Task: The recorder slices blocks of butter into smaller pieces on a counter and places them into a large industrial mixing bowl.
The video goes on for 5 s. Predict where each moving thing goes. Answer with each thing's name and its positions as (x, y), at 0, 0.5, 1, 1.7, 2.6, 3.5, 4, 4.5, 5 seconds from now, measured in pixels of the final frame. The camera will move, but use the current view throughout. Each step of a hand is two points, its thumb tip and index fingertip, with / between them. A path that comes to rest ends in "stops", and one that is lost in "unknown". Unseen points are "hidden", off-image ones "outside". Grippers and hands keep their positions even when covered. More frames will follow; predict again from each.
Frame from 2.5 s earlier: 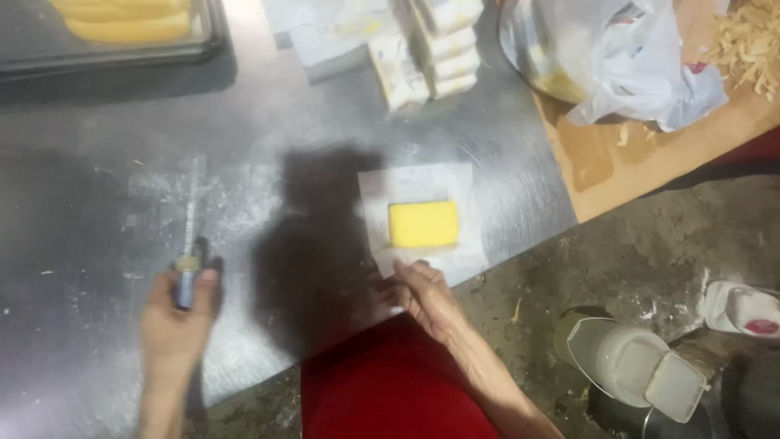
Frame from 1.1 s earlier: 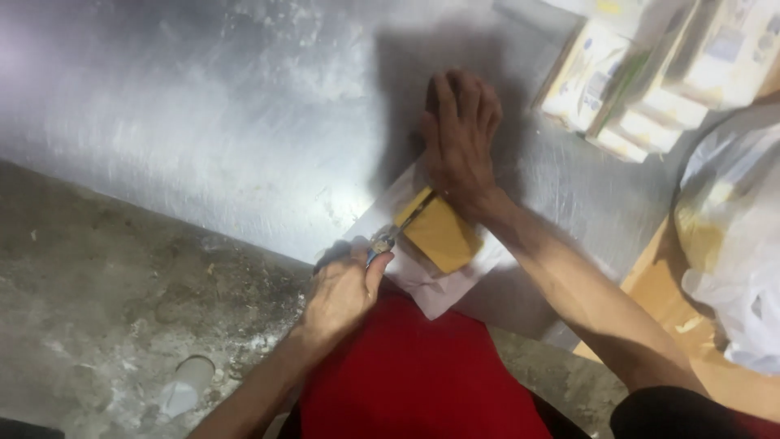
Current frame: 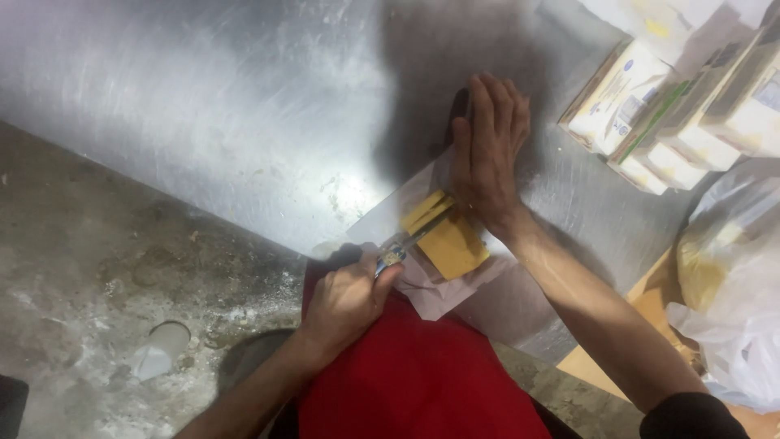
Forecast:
blue-handled knife: (402, 246) (404, 251) (404, 244) (406, 247) (413, 254) (421, 256) (423, 246) (426, 262) (423, 255)
left hand: (393, 265)/(380, 277) (393, 275)/(372, 298) (398, 270)/(381, 260) (397, 271)/(374, 300) (412, 279)/(384, 280) (415, 276)/(391, 278) (423, 267)/(390, 285) (422, 283)/(391, 271) (418, 277)/(391, 277)
right hand: (461, 123)/(471, 83) (464, 121)/(472, 81) (464, 123)/(472, 79) (465, 129)/(471, 93) (466, 134)/(474, 95) (476, 138)/(482, 109) (475, 142)/(488, 106) (480, 147)/(488, 112) (474, 149)/(488, 109)

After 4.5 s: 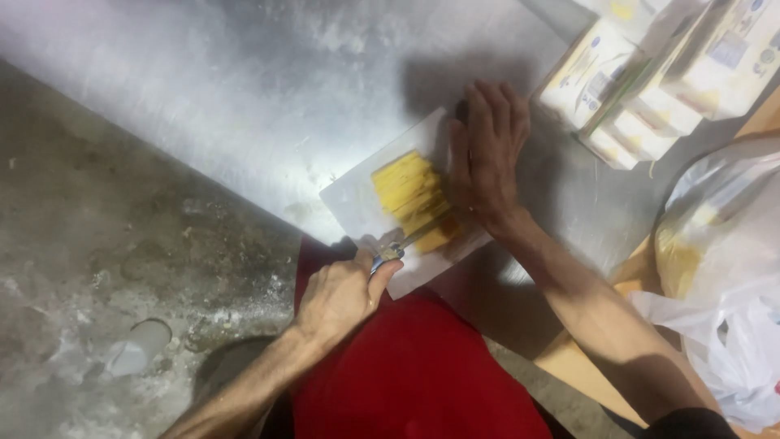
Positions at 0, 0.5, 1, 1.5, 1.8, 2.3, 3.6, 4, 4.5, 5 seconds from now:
blue-handled knife: (401, 246) (400, 241) (402, 245) (404, 257) (403, 256) (404, 269) (397, 247) (394, 241) (393, 254) (380, 256)
left hand: (394, 267)/(366, 256) (392, 261)/(367, 263) (396, 265)/(369, 270) (399, 278)/(371, 282) (400, 275)/(374, 272) (398, 292)/(371, 287) (389, 269)/(353, 282) (389, 259)/(358, 263) (384, 273)/(347, 286) (368, 282)/(352, 259)
right hand: (455, 126)/(462, 89) (450, 129)/(463, 86) (455, 130)/(464, 91) (461, 140)/(473, 99) (460, 142)/(467, 109) (459, 146)/(469, 107) (475, 144)/(489, 107) (467, 151)/(481, 114) (474, 159)/(488, 127) (493, 159)/(514, 121)

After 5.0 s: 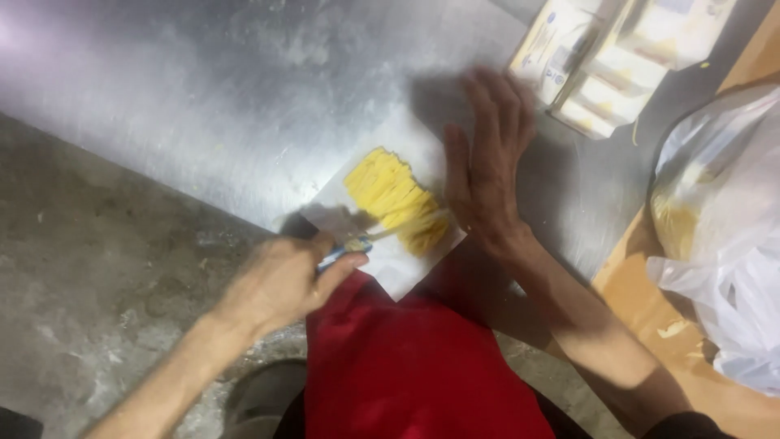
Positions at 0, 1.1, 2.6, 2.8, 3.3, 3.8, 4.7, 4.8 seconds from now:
blue-handled knife: (368, 239) (221, 3) (228, 12) (266, 44) (296, 61) (258, 15) outside outside
yellow butter block: (396, 200) (363, 144) (325, 97) stops
white butter wrapper: (390, 207) (361, 141) (312, 67) (312, 67) (312, 67) (312, 67) (332, 126) (335, 121)
left hand: (356, 264)/(344, 246) (244, 69)/(226, 58) (248, 66)/(215, 58) (284, 99)/(262, 87) (300, 104)/(274, 94) (270, 65)/(242, 57) outside outside
right hand: (456, 122)/(464, 78) (399, 225)/(408, 229) (464, 151)/(500, 163) (454, 162)/(464, 164) (451, 133)/(510, 154) (478, 165)/(515, 176) (368, 210)/(407, 230) (358, 202)/(387, 218)

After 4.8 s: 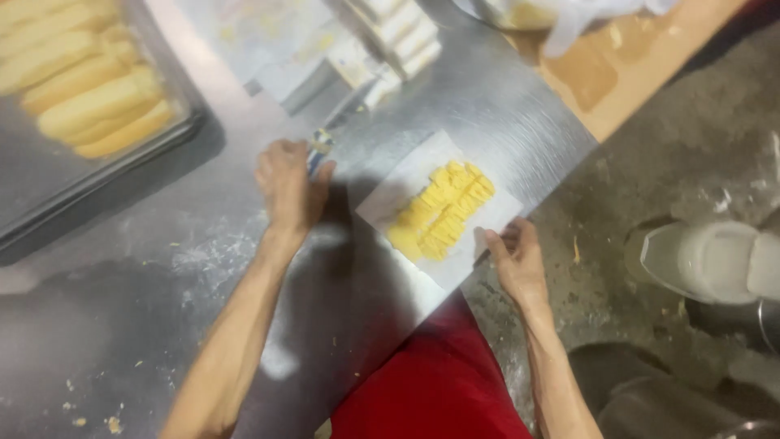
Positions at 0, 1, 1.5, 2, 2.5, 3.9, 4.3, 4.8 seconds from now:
blue-handled knife: (327, 137) (305, 133) stops
yellow butter block: (440, 211) (425, 192) (629, 339) outside hidden hidden hidden hidden
white butter wrapper: (440, 211) (431, 185) (639, 341) outside outside (562, 340) (253, 86) (225, 109)
left hand: (334, 168)/(316, 156) (389, 198)/(402, 177) (564, 323)/(581, 299) outside outside (491, 291)/(504, 275) (164, 102)/(169, 109) (175, 147)/(136, 136)
right hand: (489, 235)/(508, 221) (442, 218)/(434, 198) (577, 352)/(571, 337) outside outside outside/(643, 386) (581, 362)/(534, 305) (392, 182)/(434, 105)

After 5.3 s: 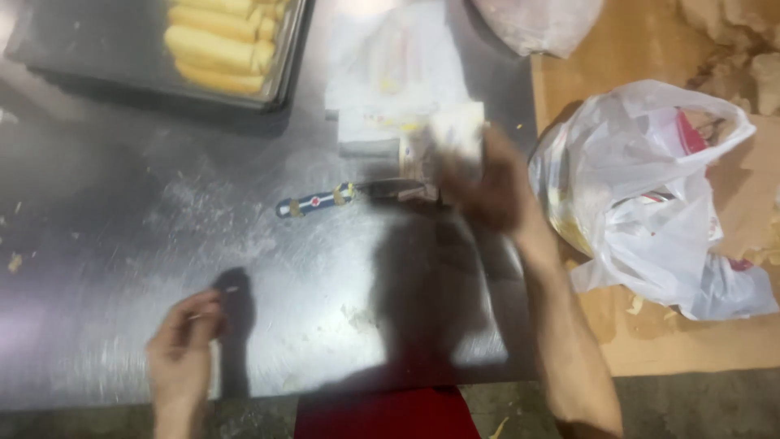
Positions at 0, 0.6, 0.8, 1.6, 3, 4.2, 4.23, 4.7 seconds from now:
blue-handled knife: (350, 193) (340, 212) (303, 182) (200, 181) (185, 196) stops
yellow butter block: (457, 137) (382, 301) (375, 300) (376, 302) (375, 287) (364, 291) (365, 292) (367, 299)
white butter wrapper: (457, 137) (382, 301) (375, 300) (376, 302) (374, 289) (368, 296) stops
left hand: (206, 307)/(211, 297) (314, 234)/(309, 212) (284, 211)/(275, 188) (208, 203)/(185, 186) (353, 295)/(342, 289) (330, 265)/(339, 251) (332, 266)/(341, 252) (337, 262)/(344, 256)
right hand: (438, 173)/(457, 151) (384, 320)/(413, 265) (372, 335)/(398, 277) (395, 307)/(417, 274) (409, 286)/(405, 260) (412, 269)/(404, 258) (409, 269)/(404, 256) (394, 260)/(382, 252)

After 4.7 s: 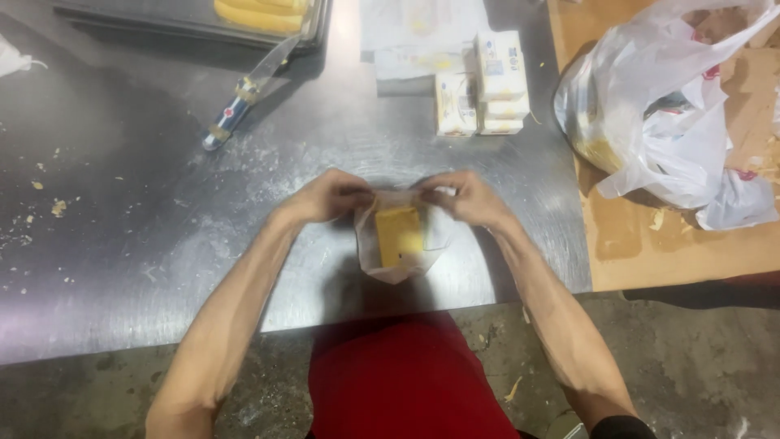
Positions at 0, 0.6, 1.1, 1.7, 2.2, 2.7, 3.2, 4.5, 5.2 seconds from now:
blue-handled knife: (250, 88) (250, 88) (250, 88) (250, 88) (237, 99) (231, 145) (202, 160) hidden (123, 254)
yellow butter block: (399, 235) (399, 203) (357, 195) (358, 209) (368, 230) (375, 234) (329, 226) (329, 226) hidden
white butter wrapper: (401, 235) (400, 201) (357, 191) (357, 205) (370, 231) (376, 234) (329, 226) (329, 226) hidden
wrapped butter block: (501, 65) (501, 65) (501, 65) (501, 65) (501, 65) (501, 65) (447, 62) (146, 265) (156, 244)
left hand: (367, 204)/(373, 201) (370, 236)/(371, 218) (340, 237)/(339, 202) (340, 270)/(343, 253) (237, 143)/(218, 112) (256, 179)/(239, 184) (267, 198)/(260, 202) (186, 254)/(164, 254) (185, 250)/(171, 252)
right hand: (424, 201)/(411, 195) (419, 244)/(421, 219) (390, 239)/(404, 197) (403, 248)/(407, 251) (395, 281)/(411, 277) (411, 266)/(437, 257) (439, 81)/(478, 85) (207, 251)/(199, 239) (207, 233)/(204, 212)

